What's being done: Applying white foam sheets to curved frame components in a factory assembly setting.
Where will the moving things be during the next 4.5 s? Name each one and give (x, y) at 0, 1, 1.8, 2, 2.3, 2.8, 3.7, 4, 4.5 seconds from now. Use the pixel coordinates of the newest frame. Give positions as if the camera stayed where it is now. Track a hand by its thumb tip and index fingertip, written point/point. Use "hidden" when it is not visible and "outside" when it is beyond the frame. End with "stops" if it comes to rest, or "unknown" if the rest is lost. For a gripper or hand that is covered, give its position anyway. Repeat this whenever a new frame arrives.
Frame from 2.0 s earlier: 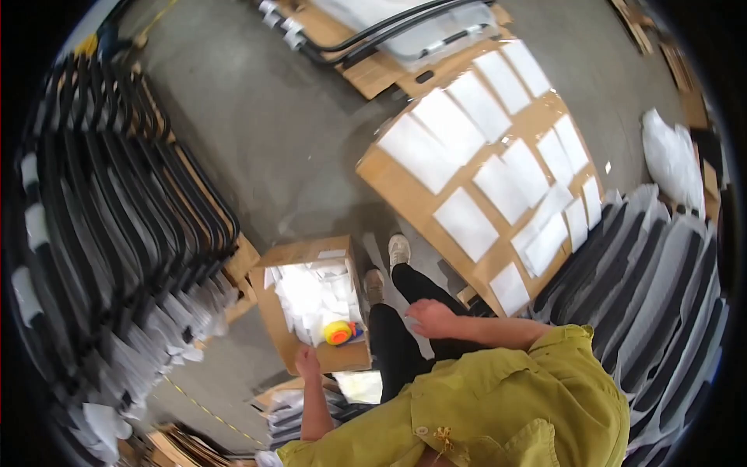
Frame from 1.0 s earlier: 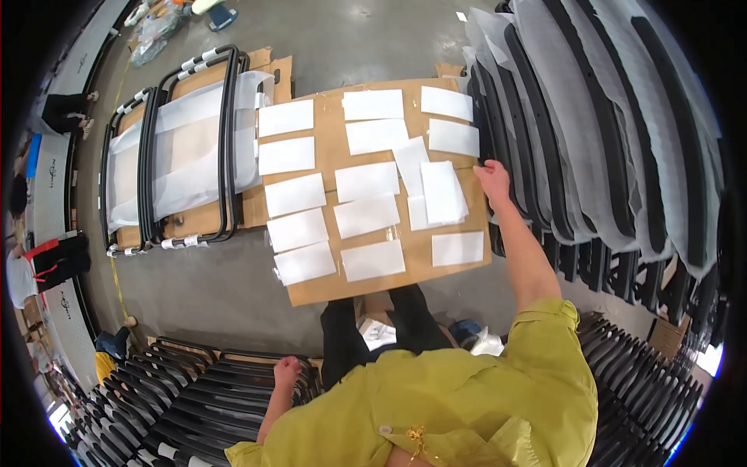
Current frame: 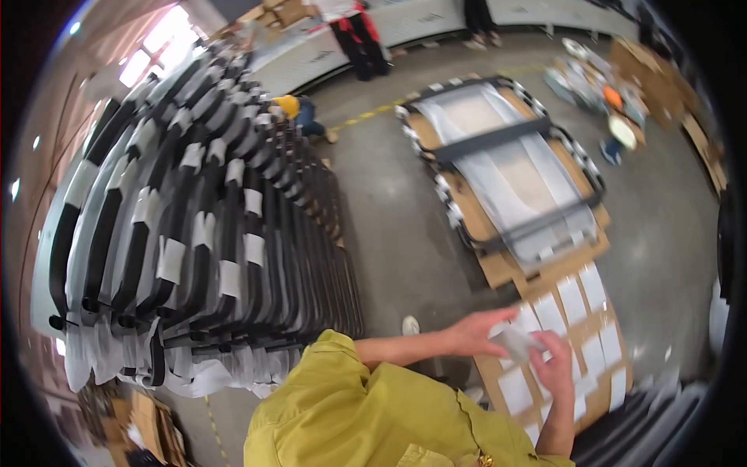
white foam sheet with tape: (517, 342) (316, 131) (291, 131) (283, 130) (283, 120) (285, 135) (292, 113) (298, 93) (284, 93)
left hand: (505, 354)/(518, 311) (303, 110)/(304, 110) (276, 104)/(280, 106) (272, 101)/(274, 104) (276, 90)/(272, 96) (275, 106)/(272, 112) (287, 90)/(283, 93) (291, 77)/(287, 83) (277, 81)/(274, 87)
right hand: (539, 344)/(541, 328) (353, 127)/(351, 118) (352, 95)/(336, 95) (356, 98)/(347, 98) (342, 83)/(336, 90) (326, 115)/(324, 122) (306, 89)/(302, 94) (307, 73)/(305, 77) (289, 75)/(288, 79)

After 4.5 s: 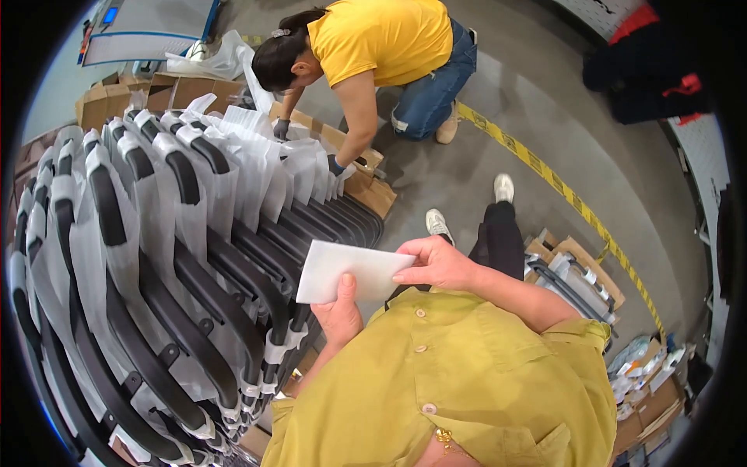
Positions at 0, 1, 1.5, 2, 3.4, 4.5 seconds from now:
white foam sheet with tape: (353, 273) (433, 179) (444, 174) (389, 139) hidden hidden
left hand: (347, 275)/(334, 259) (436, 140)/(422, 147) (435, 197)/(438, 204) (464, 217)/(468, 222) (454, 220)/(456, 217) (366, 427)/(366, 423)
right hand: (398, 279)/(390, 268) (489, 155)/(484, 163) (477, 165)/(477, 171) (492, 191)/(492, 199) (462, 185)/(468, 199) (339, 411)/(340, 407)

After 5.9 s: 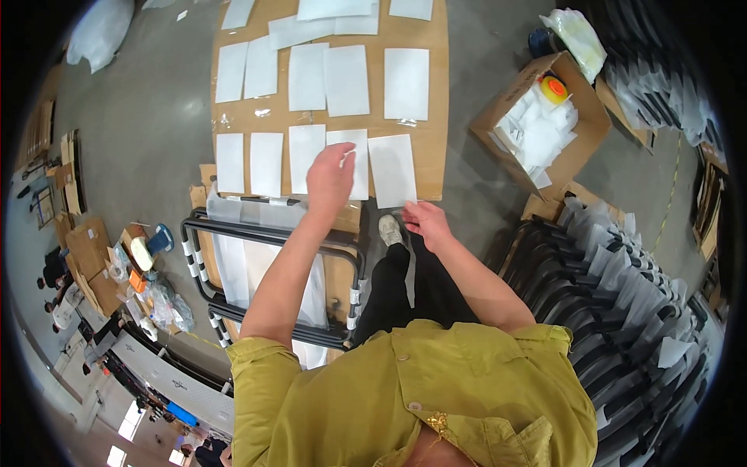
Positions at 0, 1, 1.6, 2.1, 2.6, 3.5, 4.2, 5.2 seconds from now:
white foam sheet with tape: (392, 170) (368, 186) (282, 66) (313, 78) outside outside outside outside
white foam sheet with tape: (350, 162) (350, 162) (356, 166) (311, 245) (523, 328) (494, 448) (452, 460) outside
left hand: (351, 157)/(351, 150) (348, 191)/(347, 179) (351, 192)/(350, 196) (327, 276)/(328, 262) (480, 375)/(502, 337) (467, 457)/(476, 444) (435, 464)/(435, 456) outside/(409, 466)
right hand: (408, 204)/(408, 207) (433, 219)/(427, 207) (344, 71)/(343, 71) (387, 104)/(380, 94) (497, 377)/(499, 362) (453, 459)/(456, 458) outside outside

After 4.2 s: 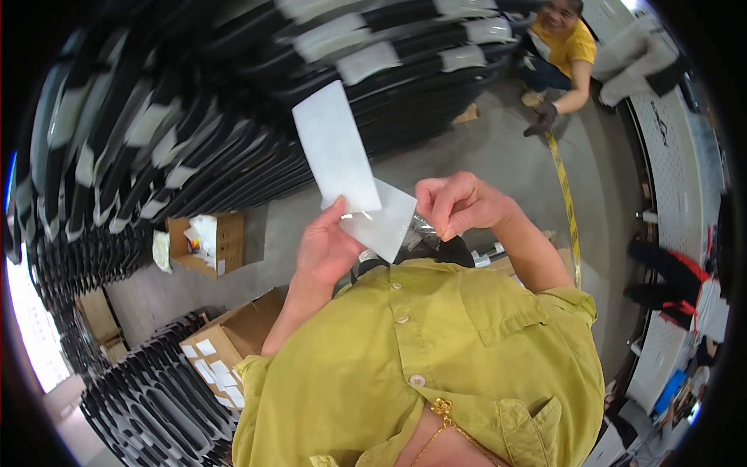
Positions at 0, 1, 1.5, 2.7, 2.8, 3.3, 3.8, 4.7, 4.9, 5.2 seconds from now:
white foam sheet with tape: (378, 217) (592, 115) (583, 109) (571, 139) (577, 146) (607, 156) (608, 153) (616, 146) stops
white foam sheet with tape: (336, 146) (593, 84) (582, 85) (552, 60) (545, 53) (580, 96) (587, 102) (587, 96) (588, 94) (584, 91)
left hand: (340, 200)/(355, 189) (595, 106)/(587, 102) (588, 100)/(577, 99) (558, 76)/(554, 78) (552, 68)/(549, 71) (590, 118)/(589, 124) (595, 119)/(591, 121) (599, 105)/(595, 106) stops
right hand: (445, 239)/(443, 234) (610, 148)/(622, 148) (627, 132)/(624, 135) (588, 152)/(586, 152) (595, 154)/(590, 152) (611, 146)/(607, 143) (611, 135)/(610, 135) (631, 130)/(630, 117) (621, 125)/(620, 116) (627, 120)/(624, 113)

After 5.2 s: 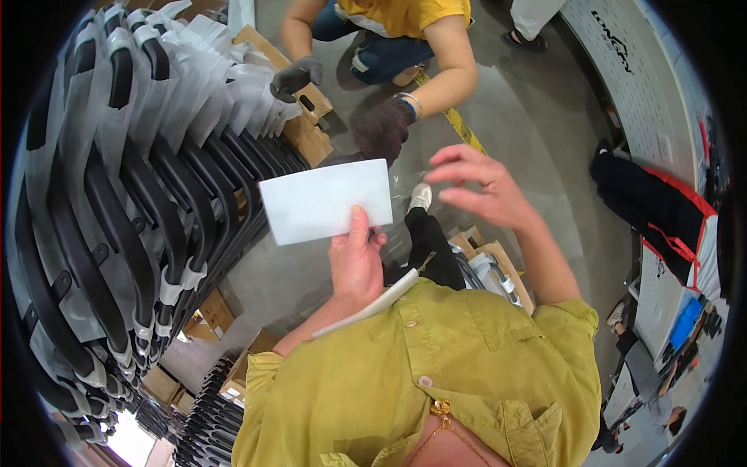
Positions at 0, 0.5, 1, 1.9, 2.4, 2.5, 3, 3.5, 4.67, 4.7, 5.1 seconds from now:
white foam sheet with tape: (370, 306) (395, 306) (385, 293) (365, 270) (359, 251) (357, 251) (353, 275) (369, 214) (252, 301) (254, 301) (269, 291)
white foam sheet with tape: (327, 202) (340, 200) (337, 186) (332, 162) (331, 150) (332, 152) (306, 113) (306, 113) hidden hidden hidden
left hand: (353, 208)/(357, 198) (376, 204)/(384, 199) unknown
right hand: (447, 197)/(438, 182) (421, 198)/(426, 186) (420, 191)/(423, 179) (404, 170)/(404, 170) (411, 161)/(407, 158) (409, 156)/(404, 151) (415, 241)/(407, 220) (430, 232)/(432, 194) (353, 333)/(355, 337) (353, 337)/(354, 344) (365, 309)/(366, 314)

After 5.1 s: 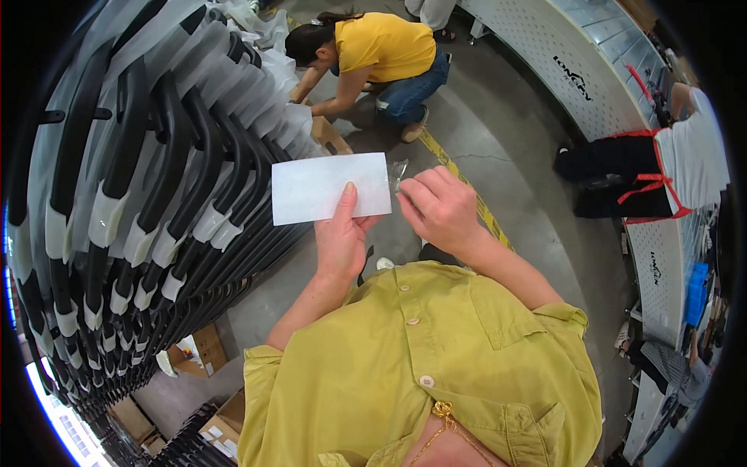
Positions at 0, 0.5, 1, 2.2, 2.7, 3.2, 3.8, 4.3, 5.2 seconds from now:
white foam sheet with tape: (330, 188) (341, 189) (345, 193) (352, 193) (357, 195) (353, 196) (349, 197) (286, 338) (341, 456)
left hand: (348, 187)/(352, 173) (361, 188)/(364, 173) (365, 191)/(370, 175) (371, 191)/(374, 175) (376, 195)/(380, 179) unknown
right hand: (407, 195)/(410, 189) (416, 197)/(418, 190) (419, 194)/(420, 193) (424, 196)/(425, 187) (428, 196)/(432, 194) (428, 198)/(430, 190) (425, 170)/(423, 166) (336, 261)/(333, 256) (243, 436)/(244, 432)

